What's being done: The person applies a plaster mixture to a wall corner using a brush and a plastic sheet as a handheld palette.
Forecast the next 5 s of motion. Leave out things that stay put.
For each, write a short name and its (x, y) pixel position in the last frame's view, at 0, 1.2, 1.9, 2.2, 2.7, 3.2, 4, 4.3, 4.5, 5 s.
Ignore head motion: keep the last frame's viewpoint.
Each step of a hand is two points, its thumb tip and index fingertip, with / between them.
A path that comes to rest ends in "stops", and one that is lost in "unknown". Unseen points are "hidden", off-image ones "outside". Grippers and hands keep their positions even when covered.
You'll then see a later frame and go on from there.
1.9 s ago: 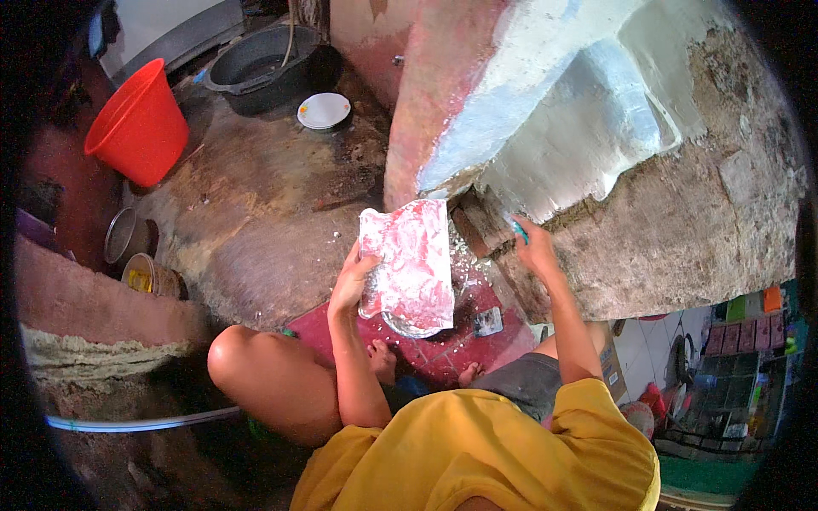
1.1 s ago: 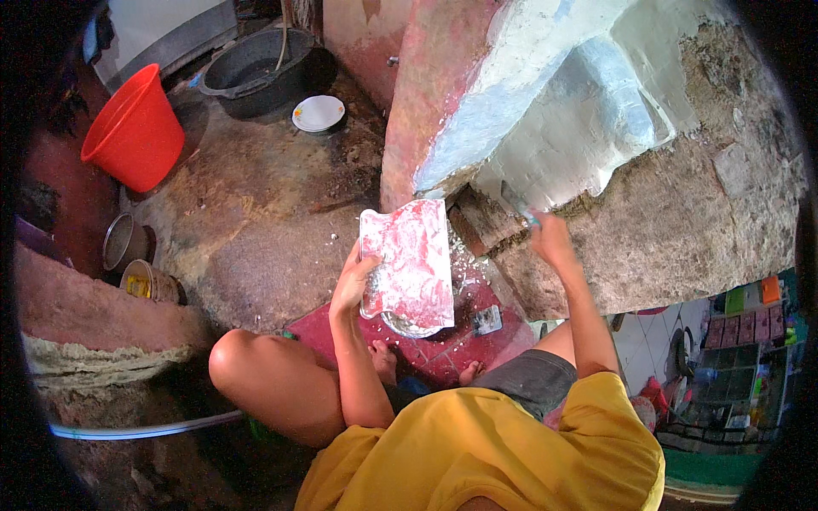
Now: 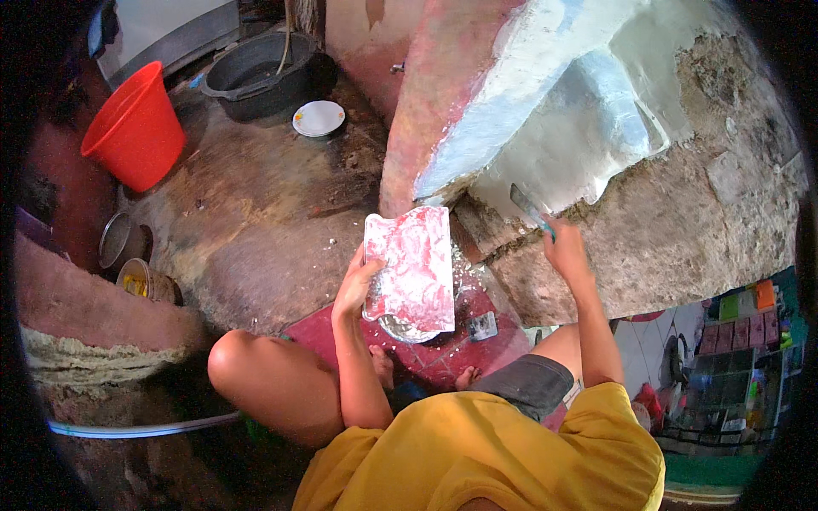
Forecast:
pink plaster-smeared plastic sheet: (412, 270) (415, 271) (416, 272) (416, 269) (416, 270) (417, 271) (419, 274) (432, 287) (424, 285) (428, 318)
putty knife with teal handle: (536, 215) (557, 248) (545, 248) (532, 234) (526, 233) (523, 242) (545, 270) (501, 274) (495, 270) (540, 294)
left hand: (383, 262)/(381, 237) (386, 263)/(384, 239) (388, 264)/(386, 240) (387, 263)/(385, 239) (387, 263)/(385, 239) (388, 263)/(386, 240) (391, 265)/(389, 241) (404, 271)/(404, 245) (397, 271)/(395, 243) (405, 296)/(414, 272)
right hand: (549, 235)/(545, 216) (568, 267)/(567, 251) (555, 269)/(554, 252) (541, 258)/(542, 240) (537, 258)/(538, 241) (533, 264)/(534, 247) (550, 289)/(553, 275) (518, 291)/(513, 275) (508, 289)/(504, 276) (561, 304)/(554, 290)

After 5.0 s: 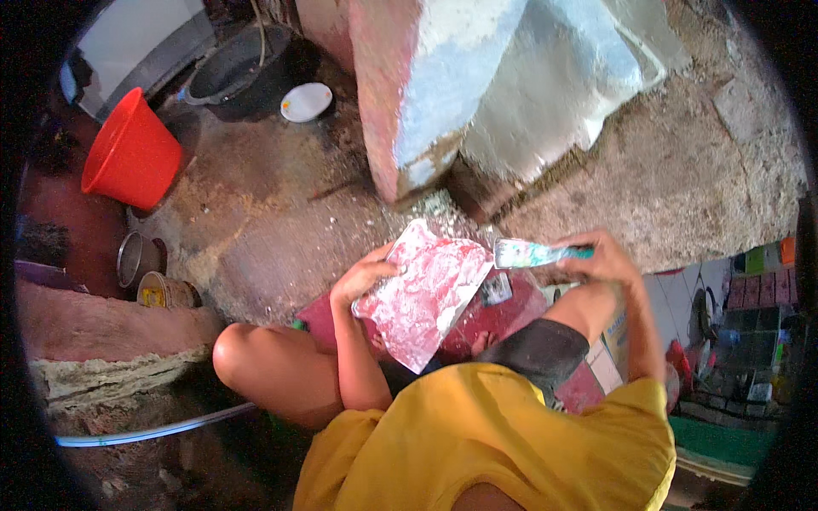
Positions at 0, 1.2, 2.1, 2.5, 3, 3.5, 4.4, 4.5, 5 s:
pink plaster-smeared plastic sheet: (426, 290) (443, 298) (464, 233) (474, 220) (475, 217) (485, 210) stops
putty knife with teal handle: (542, 254) (507, 301) (523, 235) (533, 222) (542, 216) (551, 217) (529, 206) (530, 205) (541, 209)
left hand: (398, 271)/(407, 244) (430, 273)/(434, 264) (446, 238)/(440, 227) (456, 229)/(448, 219) (457, 227)/(448, 216) (467, 219)/(459, 209) stops
right hand: (565, 264)/(557, 249) (536, 299)/(524, 285) (533, 249)/(529, 241) (541, 229)/(537, 225) (552, 219)/(548, 218) (561, 217)/(557, 217) (541, 214)/(539, 210) (543, 214)/(540, 212) (551, 214)/(548, 213)

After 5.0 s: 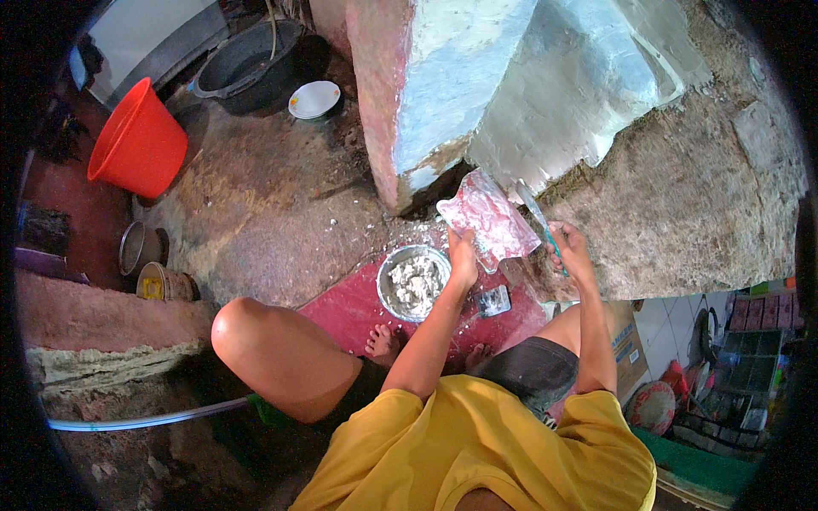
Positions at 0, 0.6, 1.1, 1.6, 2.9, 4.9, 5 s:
putty knife with teal handle: (542, 222) (531, 215) (523, 215) (529, 211) (539, 226) (531, 212) (530, 209)

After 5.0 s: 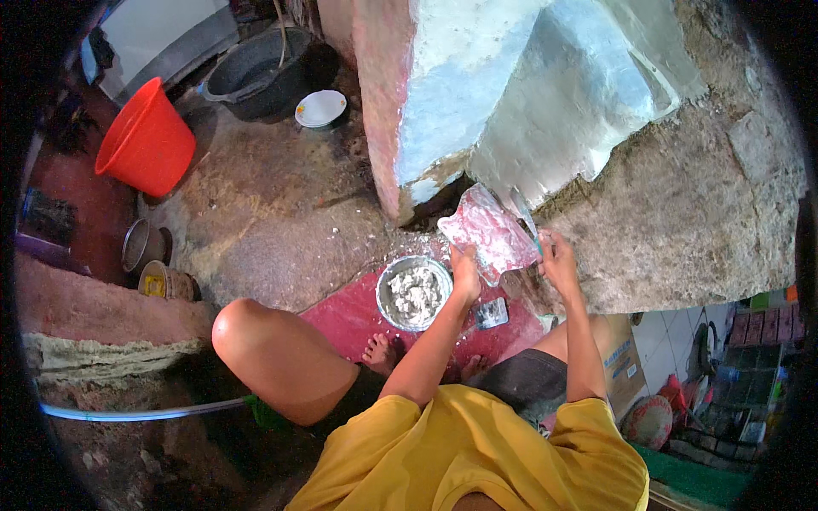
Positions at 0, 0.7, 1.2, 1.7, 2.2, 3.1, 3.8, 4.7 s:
pink plaster-smeared plastic sheet: (489, 233) (483, 233) (489, 233) (489, 233) (446, 254) (436, 276) (435, 282) (426, 275)
putty knife with teal handle: (529, 222) (519, 232) (536, 227) (539, 234) (515, 255) (493, 297) (514, 313) (506, 291)
left hand: (473, 246)/(460, 233) (469, 247)/(455, 237) (472, 247)/(460, 236) (472, 245)/(459, 233) (418, 259)/(411, 240) (405, 270)/(406, 244) (405, 273)/(405, 245) (393, 268)/(392, 241)
right hand: (542, 239)/(539, 235) (533, 244)/(530, 241) (547, 242)/(543, 239) (553, 248)/(549, 245) (530, 271)/(529, 261) (511, 294)/(506, 312) (530, 308)/(521, 327) (520, 311)/(522, 297)

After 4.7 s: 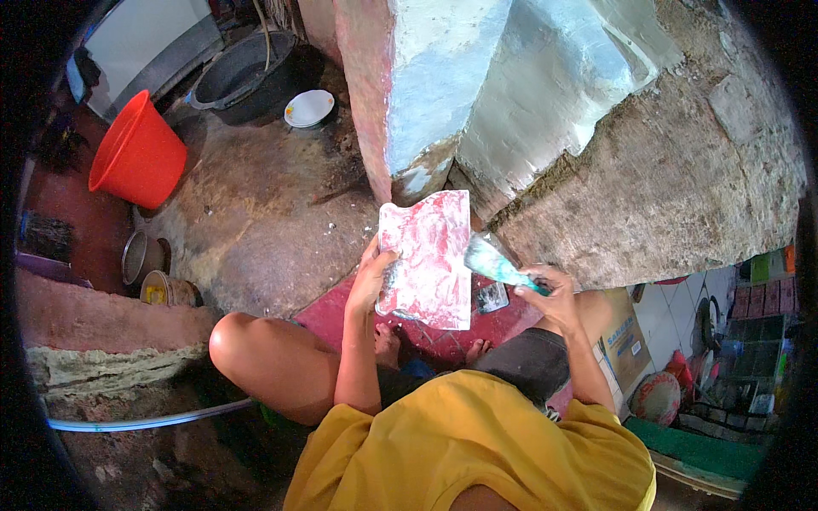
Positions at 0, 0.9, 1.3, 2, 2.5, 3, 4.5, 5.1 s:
pink plaster-smeared plastic sheet: (426, 259) (438, 229) (448, 238) (484, 222) stops
putty knife with teal handle: (505, 270) (506, 275) (503, 248) (541, 227) (550, 230) (532, 227) (537, 212) (539, 201)
left hand: (393, 254)/(390, 228) (414, 249)/(401, 225) (424, 254)/(413, 230) (468, 233)/(454, 220) (467, 237)/(454, 226) (470, 235)/(455, 222) stops
right hand: (520, 289)/(521, 275) (518, 299)/(523, 281) (511, 272)/(515, 256) (552, 232)/(546, 235) (561, 237)/(555, 237) (543, 231)/(535, 228) (549, 214)/(548, 214) (554, 206)/(556, 206)

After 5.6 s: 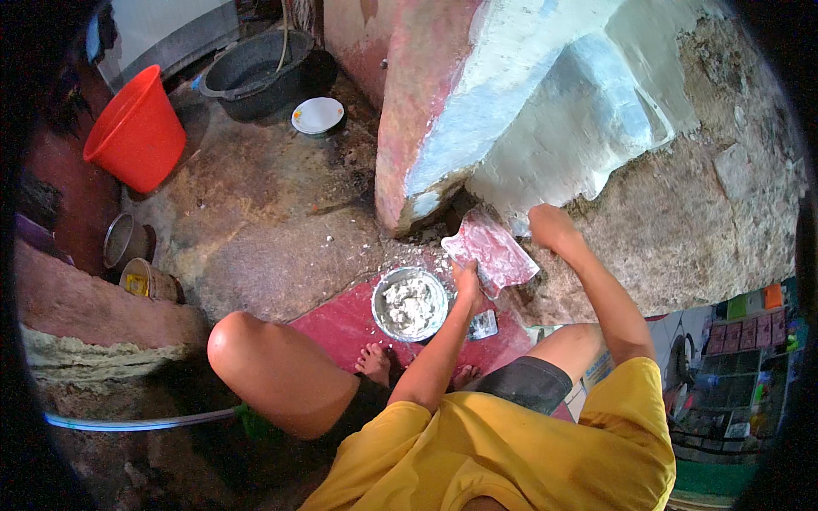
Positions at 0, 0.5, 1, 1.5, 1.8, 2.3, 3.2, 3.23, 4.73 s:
putty knife with teal handle: (525, 226) (548, 229) (538, 227) (546, 232) (554, 243) (555, 250) (540, 237) (538, 234) (543, 249)
right hand: (538, 230)/(540, 227) (559, 228)/(570, 229) (548, 226)/(557, 232) (560, 235)/(568, 239) (566, 247)/(575, 251) (565, 255)/(573, 255) (559, 248)/(561, 247) (555, 245)/(556, 245) (558, 264)/(560, 260)

